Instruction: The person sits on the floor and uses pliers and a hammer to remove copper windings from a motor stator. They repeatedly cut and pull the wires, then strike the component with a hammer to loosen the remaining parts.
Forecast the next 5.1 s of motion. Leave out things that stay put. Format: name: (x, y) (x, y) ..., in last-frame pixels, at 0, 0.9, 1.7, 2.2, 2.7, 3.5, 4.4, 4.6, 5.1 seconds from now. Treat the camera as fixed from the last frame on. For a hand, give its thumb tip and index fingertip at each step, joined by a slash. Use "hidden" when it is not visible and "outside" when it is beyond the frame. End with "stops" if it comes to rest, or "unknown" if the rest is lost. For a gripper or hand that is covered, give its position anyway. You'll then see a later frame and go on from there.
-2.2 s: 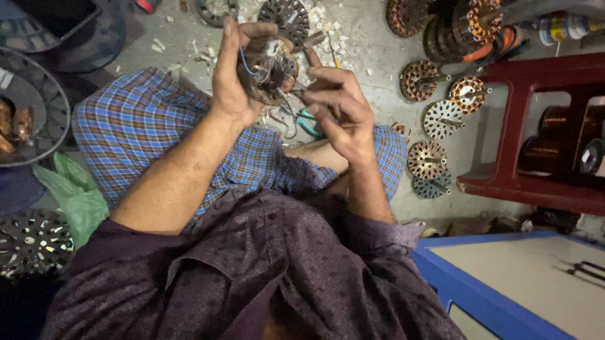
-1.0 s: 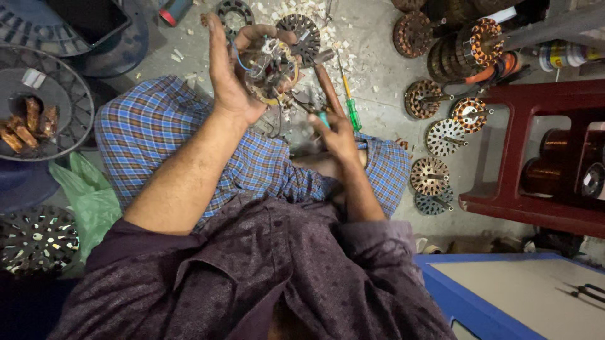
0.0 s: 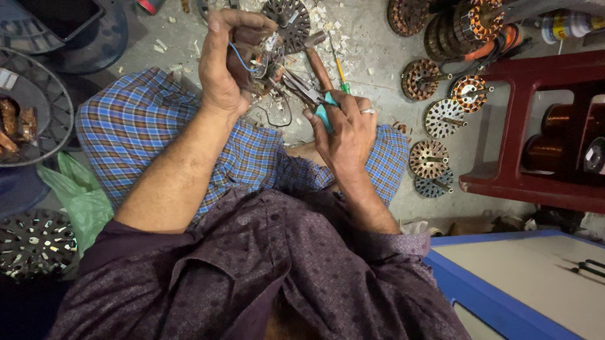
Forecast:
motor stator with copper windings: (257, 62) (266, 81) (271, 85) (270, 89) (287, 100) (282, 96) (278, 85) (276, 78) (266, 76)
teal-handled pliers: (316, 100) (310, 132) (325, 124) (322, 127) (312, 120) (333, 134) (299, 134) (307, 107) (320, 112)
left hand: (212, 24)/(254, 26) (222, 18)/(275, 55) (244, 27)/(286, 60) (259, 35)/(286, 64) (272, 35)/(302, 80) (269, 44)/(297, 77) (258, 28)/(292, 56) (242, 31)/(281, 49) (236, 29)/(268, 40)
right hand: (306, 114)/(324, 106) (311, 143)/(310, 152) (317, 139)/(336, 135) (316, 143)/(328, 139) (318, 139)/(314, 147) (332, 148)/(337, 154) (310, 143)/(303, 161) (314, 114)/(306, 140) (316, 133)/(327, 114)

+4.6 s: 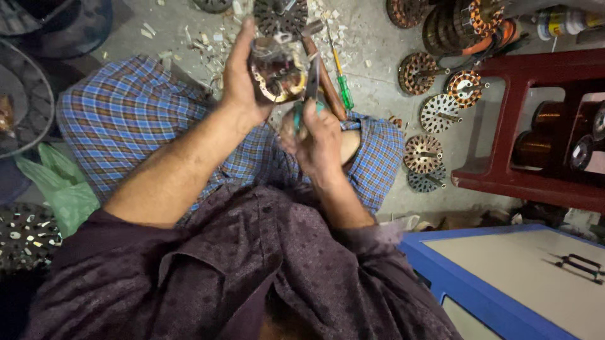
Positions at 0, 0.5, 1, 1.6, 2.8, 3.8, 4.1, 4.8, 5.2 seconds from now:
motor stator with copper windings: (277, 69) (268, 67) (271, 71) (284, 89) (286, 79) (286, 84) (290, 89) (297, 88) (301, 97)
teal-handled pliers: (308, 99) (321, 105) (320, 111) (324, 125) (326, 104) (325, 102) (316, 100) (320, 135) (314, 133)
left hand: (244, 19)/(283, 39) (238, 16)/(270, 29) (254, 29)/(273, 33) (276, 38)/(300, 64) (256, 27)/(310, 51) (269, 31)/(307, 62) (275, 39)/(307, 64) (279, 42)/(314, 65) (287, 55)/(318, 78)
right hand: (316, 107)/(306, 133) (317, 126)/(329, 107) (323, 133)/(331, 116) (317, 142)/(320, 138) (335, 116)/(341, 103) (326, 122)/(334, 99) (318, 122)/(329, 105) (343, 146)/(314, 158) (335, 143)/(307, 164)

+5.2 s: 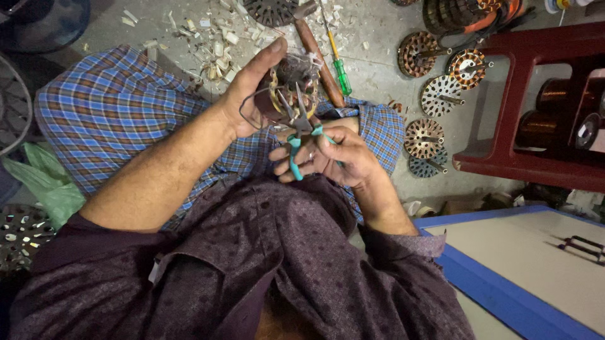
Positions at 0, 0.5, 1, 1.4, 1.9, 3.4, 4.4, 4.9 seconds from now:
motor stator with copper windings: (289, 89) (291, 94) (268, 67) (274, 73) (276, 74) (255, 59) (265, 63) (256, 60)
teal-handled pliers: (302, 127) (299, 129) (322, 124) (319, 132) (296, 123) (287, 116) stops
left hand: (271, 45)/(307, 68) (281, 53)/(304, 78) (259, 28)/(265, 31) (266, 38)/(285, 38) (267, 50)/(282, 37) (214, 2)/(266, 16) (240, 7)/(276, 24) (218, 9)/(258, 21)
right hand: (325, 137)/(298, 160) (316, 141)/(287, 142) (313, 141)/(315, 130) (319, 145)/(306, 144) (294, 134)/(275, 138) (339, 77)/(334, 67) (294, 95)/(298, 94) (289, 124)/(296, 110)

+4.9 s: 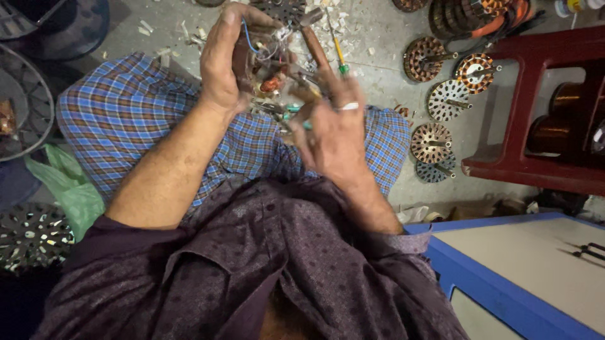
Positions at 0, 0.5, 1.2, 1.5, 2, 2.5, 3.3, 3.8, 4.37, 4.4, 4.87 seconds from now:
motor stator with copper windings: (262, 62) (269, 76) (242, 50) (257, 57) (257, 65) (272, 77) (280, 69) (284, 71) (273, 61) (272, 60) (264, 67)
left hand: (226, 14)/(265, 24) (248, 36)/(277, 41) (193, 0)/(240, 9) (220, 13)/(260, 18) (221, 12)/(259, 29) (255, 43)/(285, 47) (279, 59)/(289, 41) (261, 46)/(298, 29) (224, 13)/(290, 18) (224, 11)/(291, 20) (210, 3)/(288, 32)
right hand: (294, 125)/(301, 111) (273, 152)/(274, 145) (304, 113)/(306, 106) (266, 92)/(274, 73) (351, 69)/(351, 52) (289, 96)/(292, 80) (326, 77)/(321, 73) (303, 101)/(320, 68) (327, 88)/(330, 74) (322, 90)/(323, 75) (294, 98)/(306, 75)

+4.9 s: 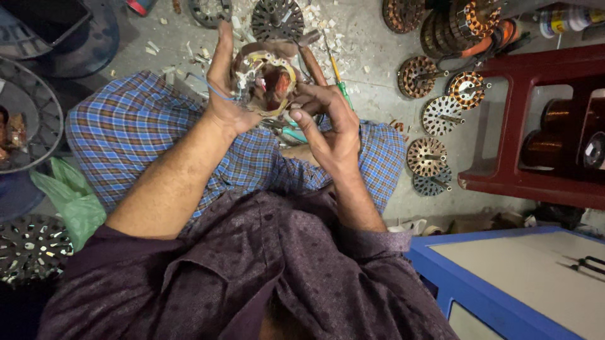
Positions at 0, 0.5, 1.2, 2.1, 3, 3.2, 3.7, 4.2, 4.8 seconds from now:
motor stator with copper windings: (265, 83) (269, 85) (271, 81) hidden (239, 37) (248, 45) (255, 51) (253, 49) (228, 41)
yellow-handled pliers: hidden hidden hidden (308, 98) (315, 91) (291, 109) (288, 110) (287, 113) (271, 105)
left hand: (215, 24)/(288, 51) (218, 26)/(290, 61) (215, 27)/(262, 30) unknown
right hand: (294, 112)/(304, 90) (305, 98)/(311, 94) (314, 100)/(320, 100) (317, 107)/(317, 92) (319, 105)/(305, 101) (292, 133)/(284, 107) (293, 135)/(286, 113) (290, 135)/(292, 121) (269, 119)/(285, 117)

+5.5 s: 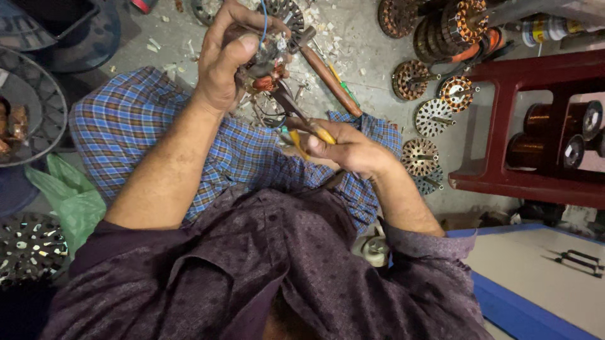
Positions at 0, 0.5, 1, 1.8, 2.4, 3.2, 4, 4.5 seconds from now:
motor stator with copper windings: (262, 59) (263, 60) (255, 56) (250, 57) (249, 66) (250, 71) (235, 53) (248, 68)
yellow-handled pliers: (297, 119) (297, 121) (283, 111) (287, 124) (295, 125) (289, 121) (277, 113) (289, 128)
left hand: (249, 44)/(258, 28) (246, 43)/(255, 25) (225, 33)/(244, 18) (221, 39)/(242, 21) (247, 62)/(253, 35) (252, 63)/(259, 43) (202, 29)/(227, 10) (238, 58)/(247, 32)
right hand: (306, 144)/(291, 126) (294, 140)/(295, 126) (263, 127)/(278, 128) (280, 145)/(275, 121) (297, 150)/(285, 126) (280, 146)/(289, 138) (264, 135)/(284, 124) (286, 157)/(276, 126)

